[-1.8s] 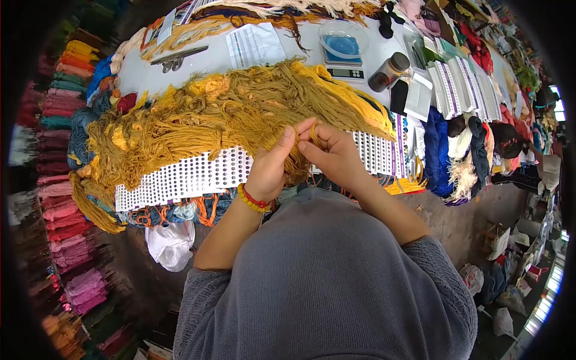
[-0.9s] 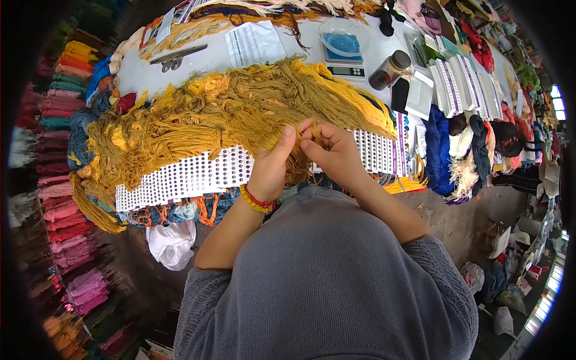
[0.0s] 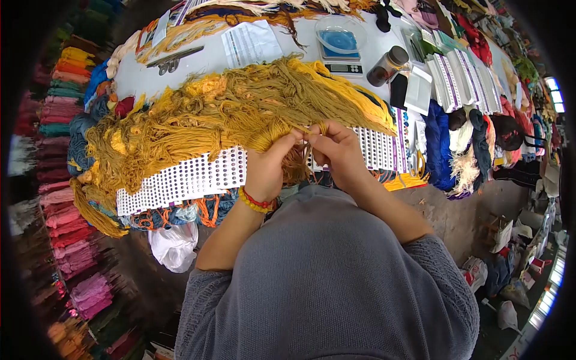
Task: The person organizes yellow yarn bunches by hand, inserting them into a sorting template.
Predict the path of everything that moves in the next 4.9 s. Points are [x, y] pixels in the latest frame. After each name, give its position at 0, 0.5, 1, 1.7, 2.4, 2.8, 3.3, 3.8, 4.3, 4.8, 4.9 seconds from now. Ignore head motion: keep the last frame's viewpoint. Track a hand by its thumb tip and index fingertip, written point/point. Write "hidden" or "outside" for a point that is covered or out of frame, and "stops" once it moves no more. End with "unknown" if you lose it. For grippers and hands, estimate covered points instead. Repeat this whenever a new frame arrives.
mustard yellow yarn bundle: [266, 135] [276, 140] [196, 138] [252, 126] [259, 126] [258, 127] [257, 126] [267, 124] [242, 128] [206, 104] [213, 99]
left hand: [290, 135]/[298, 133] [268, 125]/[270, 138] [105, 152]/[108, 153] [310, 129]/[309, 133] [316, 130]/[315, 131] [310, 128]/[306, 131] [309, 130]/[301, 130] [313, 124]/[317, 126] [228, 120]/[223, 124] [230, 105]/[218, 93] [224, 105]/[214, 100]
right hand: [311, 137]/[313, 138] [329, 119]/[332, 119] [466, 127]/[464, 128] [321, 128]/[321, 128] [321, 131]/[323, 128] [319, 129]/[323, 126] [320, 133]/[325, 128] [318, 133]/[322, 128] [312, 135]/[319, 126] stops

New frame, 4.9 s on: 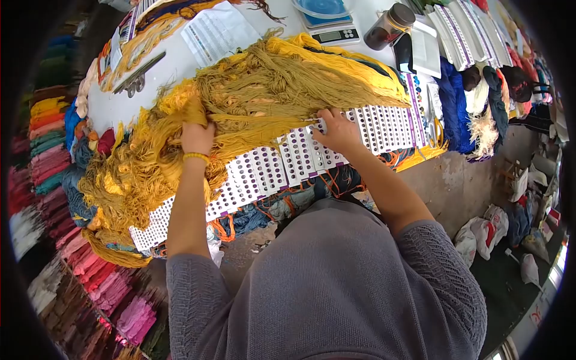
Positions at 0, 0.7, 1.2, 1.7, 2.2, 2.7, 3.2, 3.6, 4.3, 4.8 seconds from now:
mustard yellow yarn bundle: [189, 119] [207, 161] [266, 183] [261, 183] [259, 180] [256, 201] [260, 190] [259, 196] [259, 199] [257, 211]
left hand: [204, 122]/[191, 119] [236, 134]/[267, 131] [296, 168]/[319, 139] [294, 170]/[312, 149] [298, 173]/[305, 147] [272, 169]/[310, 154] [302, 187]/[310, 169] [298, 194]/[306, 170] [291, 194]/[306, 180] [275, 191]/[305, 186]
right hand: [316, 131]/[322, 116] [328, 131]/[329, 121] [339, 173]/[334, 165] [321, 179]/[318, 175] [317, 176]/[313, 172] [363, 180]/[338, 190] [315, 183]/[312, 183] [325, 186]/[322, 189] [318, 196]/[320, 196] [338, 191]/[331, 195]

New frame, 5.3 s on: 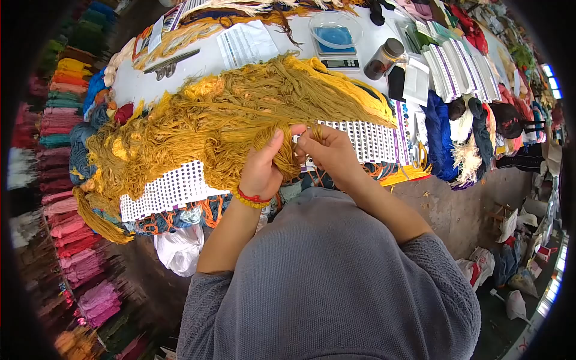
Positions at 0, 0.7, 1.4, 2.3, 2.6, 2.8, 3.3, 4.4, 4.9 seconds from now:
mustard yellow yarn bundle: [257, 139] [258, 135] [262, 134] [259, 137] [222, 136] [204, 138] [218, 118] [260, 126] [256, 124]
left hand: [274, 131]/[301, 129] [274, 126]/[298, 124] [292, 136]/[292, 120] [249, 133]/[256, 144] [168, 136]/[169, 137] [133, 144]/[134, 147] [262, 108]/[267, 109] [323, 123]/[324, 126] [307, 124]/[305, 126]
right hand: [301, 139]/[298, 142] [302, 139]/[301, 137] [298, 144]/[300, 146] [340, 112]/[347, 113] [380, 84]/[382, 91] [415, 104]/[416, 109] [371, 112]/[369, 113] [327, 121]/[329, 120] [329, 127]/[332, 123]

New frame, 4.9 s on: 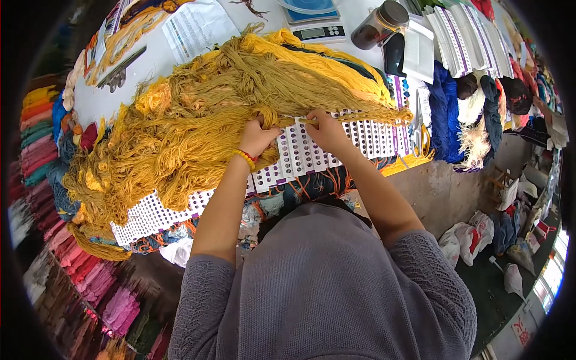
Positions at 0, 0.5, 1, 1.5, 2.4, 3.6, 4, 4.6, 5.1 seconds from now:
mustard yellow yarn bundle: [216, 139] [226, 136] [214, 142] [148, 148] [214, 203] [178, 231] [176, 234] [172, 256] [175, 256]
left hand: [279, 128]/[277, 128] [288, 125]/[295, 132] [245, 135]/[244, 141] [170, 131]/[181, 135] [255, 210]/[257, 169] [212, 248]/[210, 217] [211, 250]/[209, 221] [192, 237]/[229, 245] [194, 229]/[224, 230]
right hand: [308, 127]/[312, 119] [310, 126]/[314, 121] [299, 132]/[304, 117] [295, 131]/[300, 115] [281, 207]/[276, 199] [238, 238]/[237, 234] [238, 242]/[236, 239] [265, 266]/[264, 282] [292, 260]/[251, 282]

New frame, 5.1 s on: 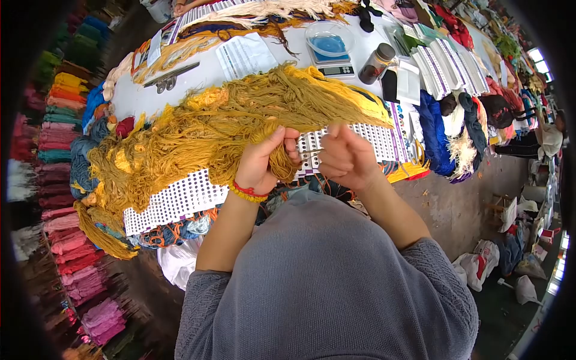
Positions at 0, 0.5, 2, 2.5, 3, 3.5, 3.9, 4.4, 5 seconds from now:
mustard yellow yarn bundle: [256, 139] [262, 137] [258, 140] [263, 139] [261, 139] [264, 139] [265, 139] [260, 137] [236, 149]
left hand: [275, 128]/[294, 135] [289, 135]/[298, 128] [271, 127]/[298, 126] [287, 136]/[299, 129] [286, 136]/[294, 134] [289, 139]/[300, 135] [290, 138]/[298, 137] [285, 135]/[293, 134] [273, 144]/[279, 139]
right hand: [348, 120]/[325, 131] [297, 146]/[294, 147] [299, 147]/[295, 143] [298, 146]/[296, 147] [304, 144]/[300, 146] [302, 147]/[297, 146] [312, 141]/[306, 146] [320, 133]/[317, 141] [291, 138]/[292, 149]

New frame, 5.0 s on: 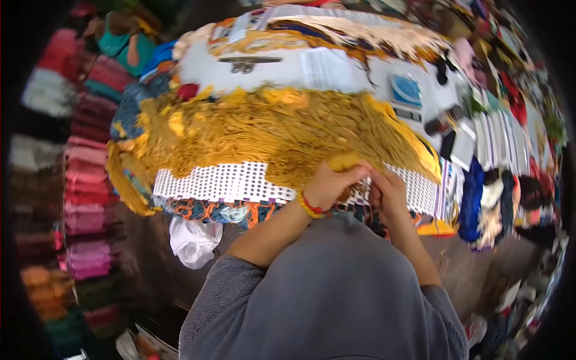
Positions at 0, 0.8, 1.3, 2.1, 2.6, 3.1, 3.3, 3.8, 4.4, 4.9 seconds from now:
mustard yellow yarn bundle: [324, 162] [310, 173] [318, 169] [324, 166] [332, 165] [336, 163] [341, 171] [342, 167] stops
left hand: [363, 172]/[369, 169] [343, 176]/[349, 171] [341, 166]/[358, 169] [339, 166]/[360, 171] [344, 170]/[361, 173] [329, 160]/[338, 170] [358, 177]/[367, 179] [368, 169]/[371, 168] stops
right hand: [374, 171]/[372, 180] [350, 177]/[345, 173] [362, 175]/[359, 172] [359, 176]/[358, 173] [366, 173]/[364, 175] [387, 166]/[382, 165] [371, 178]/[365, 179] [372, 182]/[369, 180] [383, 178]/[379, 179] [378, 181]/[375, 183]

